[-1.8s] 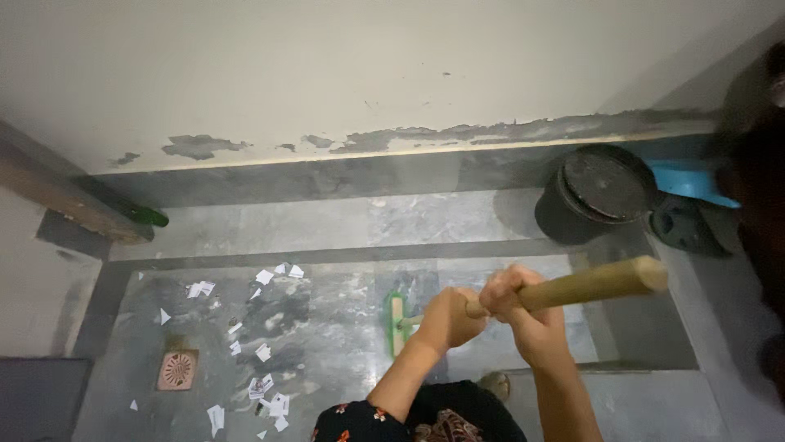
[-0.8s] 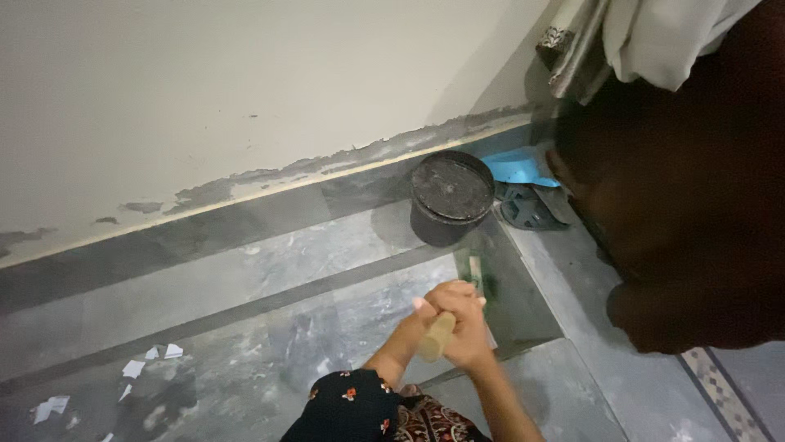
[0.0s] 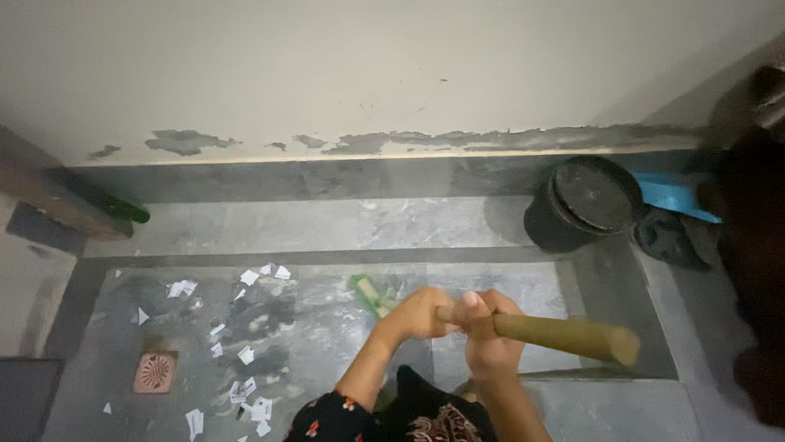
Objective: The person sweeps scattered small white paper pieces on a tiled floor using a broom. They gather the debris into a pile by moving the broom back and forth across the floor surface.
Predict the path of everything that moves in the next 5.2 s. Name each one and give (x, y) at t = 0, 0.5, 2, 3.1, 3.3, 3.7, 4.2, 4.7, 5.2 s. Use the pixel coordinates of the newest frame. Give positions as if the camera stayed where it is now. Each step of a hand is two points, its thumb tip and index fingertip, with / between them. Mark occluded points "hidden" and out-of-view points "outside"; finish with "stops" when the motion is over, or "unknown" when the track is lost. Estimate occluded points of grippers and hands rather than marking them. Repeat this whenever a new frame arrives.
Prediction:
green broom with wooden handle: (446, 314) (424, 331) (416, 359) (563, 327) (538, 339) (429, 362) (399, 360) (494, 296) (476, 268)
left hand: (453, 328)/(448, 322) (434, 333)/(423, 330) (429, 361)/(415, 365) (537, 341)/(532, 338) (524, 348)/(523, 334) (438, 363)/(437, 356) (412, 359)/(406, 355) (491, 305)/(488, 294) (487, 282)/(483, 268)
right hand: (472, 298)/(471, 324) (448, 318)/(448, 343) (436, 341)/(438, 361) (543, 321)/(555, 352) (511, 332)/(525, 360) (448, 348)/(456, 371) (406, 353)/(417, 375) (468, 280)/(486, 303) (452, 257)/(469, 276)

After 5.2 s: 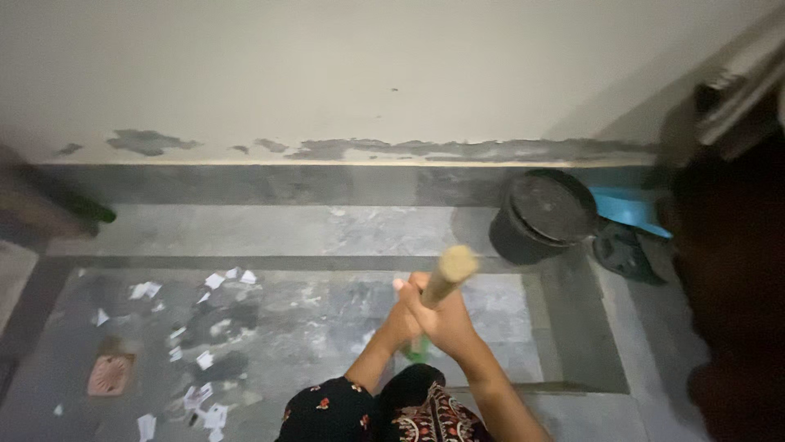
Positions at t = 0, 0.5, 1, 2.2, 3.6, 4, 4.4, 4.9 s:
green broom with wooden handle: (433, 296) (326, 342) (339, 334) (353, 265) (433, 304) (345, 343) (311, 378) (354, 380)
left hand: (448, 308)/(446, 292) (337, 339)/(334, 341) (359, 335)/(351, 335) (372, 283)/(371, 269) (448, 313)/(445, 288) (360, 340)/(359, 330) (333, 377)/(330, 370) (370, 378)/(362, 374)
right hand: (400, 287)/(419, 309) (323, 328)/(338, 350) (331, 314)/(344, 340) (316, 251)/(336, 270) (398, 287)/(416, 312) (302, 342)/(322, 356) (295, 370)/(307, 386) (352, 374)/(365, 396)

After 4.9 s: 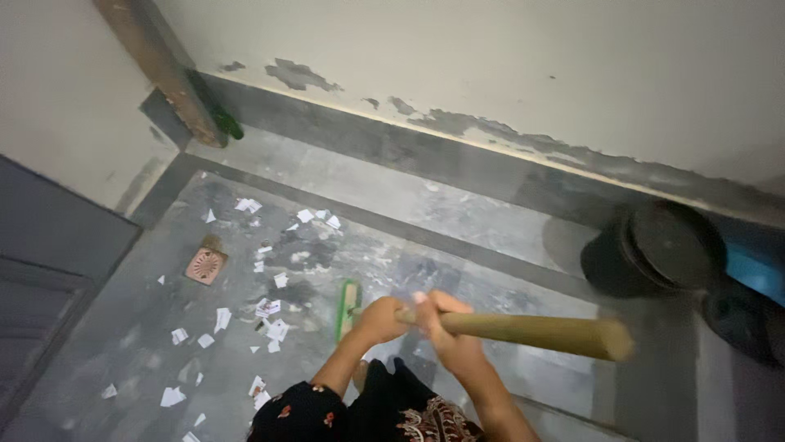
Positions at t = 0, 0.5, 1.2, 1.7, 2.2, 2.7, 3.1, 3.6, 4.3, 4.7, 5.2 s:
green broom with wooden handle: (406, 316) (539, 365) (344, 359) (335, 364) (463, 366) (416, 366) (325, 405) outside outside outside outside
left hand: (414, 324)/(406, 319) (540, 360)/(543, 348) (361, 363)/(354, 359) (345, 368)/(345, 360) (466, 368)/(458, 371) (416, 369)/(411, 367) (332, 400)/(329, 399) outside outside outside outside
right hand: (419, 299)/(424, 324) (516, 329)/(522, 357) (344, 345)/(354, 370) (334, 353)/(343, 378) (481, 341)/(481, 374) (432, 351)/(439, 376) (321, 401)/(332, 424) outside outside outside outside

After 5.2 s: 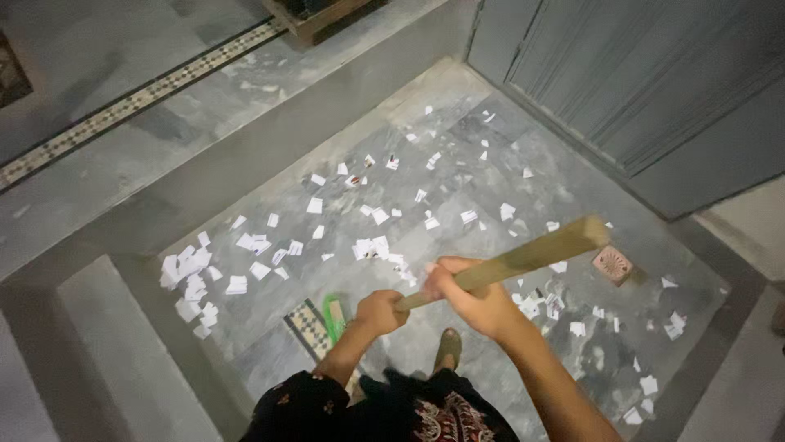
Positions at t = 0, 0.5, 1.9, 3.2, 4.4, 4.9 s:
green broom with wooden handle: (412, 301) (501, 282) (292, 431) (406, 324) (378, 263) (402, 228)
left hand: (407, 307)/(405, 305) (491, 285)/(486, 286) (294, 402)/(295, 411) (418, 320)/(411, 318) (398, 260)/(389, 270) (417, 237)/(412, 233)
right hand: (434, 277)/(432, 297) (524, 257)/(527, 283) outside (367, 367)/(390, 366) (364, 256)/(384, 261) (374, 249)/(387, 250)

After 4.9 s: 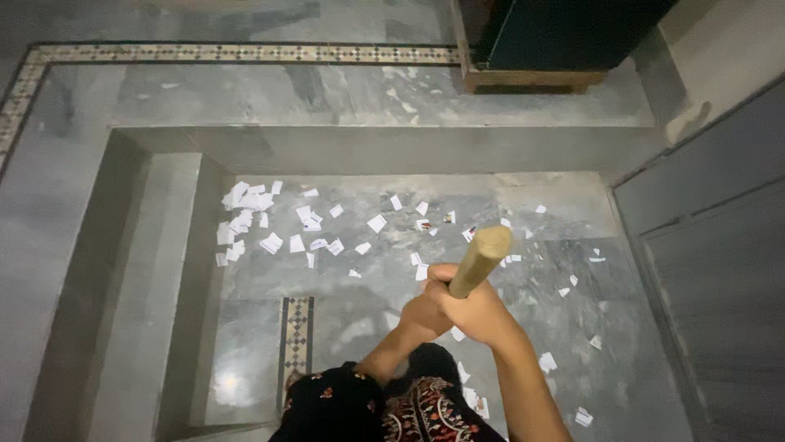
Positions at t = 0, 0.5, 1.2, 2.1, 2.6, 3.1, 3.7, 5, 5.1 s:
green broom with wooden handle: (461, 286) (392, 275) (270, 276) (377, 237) (263, 233) (239, 242) (331, 208) (237, 206) (259, 204)
left hand: (466, 301)/(463, 294) (385, 290)/(375, 296) (280, 283)/(276, 277) (396, 254)/(391, 248) (293, 244)/(290, 240) (258, 247)/(253, 248) (371, 227)/(374, 221) (265, 223)/(260, 221) (286, 221)/(280, 221)
right hand: (431, 289)/(441, 298) (344, 281)/(362, 289) (259, 275)/(278, 284) (342, 234)/(351, 244) (227, 200)/(255, 222) (222, 233)/(230, 241) (301, 200)/(315, 203) (203, 180)/(212, 193) (225, 177)/(241, 191)

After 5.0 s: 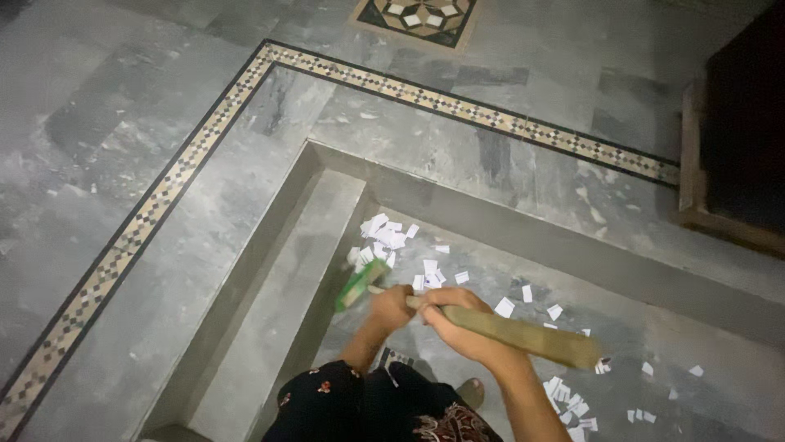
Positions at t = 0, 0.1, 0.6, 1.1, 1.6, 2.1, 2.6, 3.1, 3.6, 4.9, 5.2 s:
green broom with wooden handle: (415, 302) (438, 310) (532, 307) (448, 293) (393, 277) (437, 299) (585, 362) (539, 348) (391, 278) (475, 302) (389, 265)
left hand: (420, 307)/(413, 300) (443, 317)/(433, 310) (520, 331)/(515, 319) (450, 300)/(436, 297) (397, 282)/(390, 282) (434, 297)/(427, 299) (562, 372)/(553, 363) (512, 356)/(499, 346) (397, 288)/(390, 277) (455, 312)/(446, 305) (402, 272)/(393, 264)
right hand: (422, 306)/(419, 314) (445, 311)/(449, 325) (522, 306)/(524, 319) (469, 285)/(486, 302) (398, 270)/(406, 281) (458, 292)/(455, 307) (577, 343)/(568, 356) (522, 334)/(521, 354) (397, 274)/(401, 295) (444, 286)/(444, 298) (386, 257)/(385, 269)

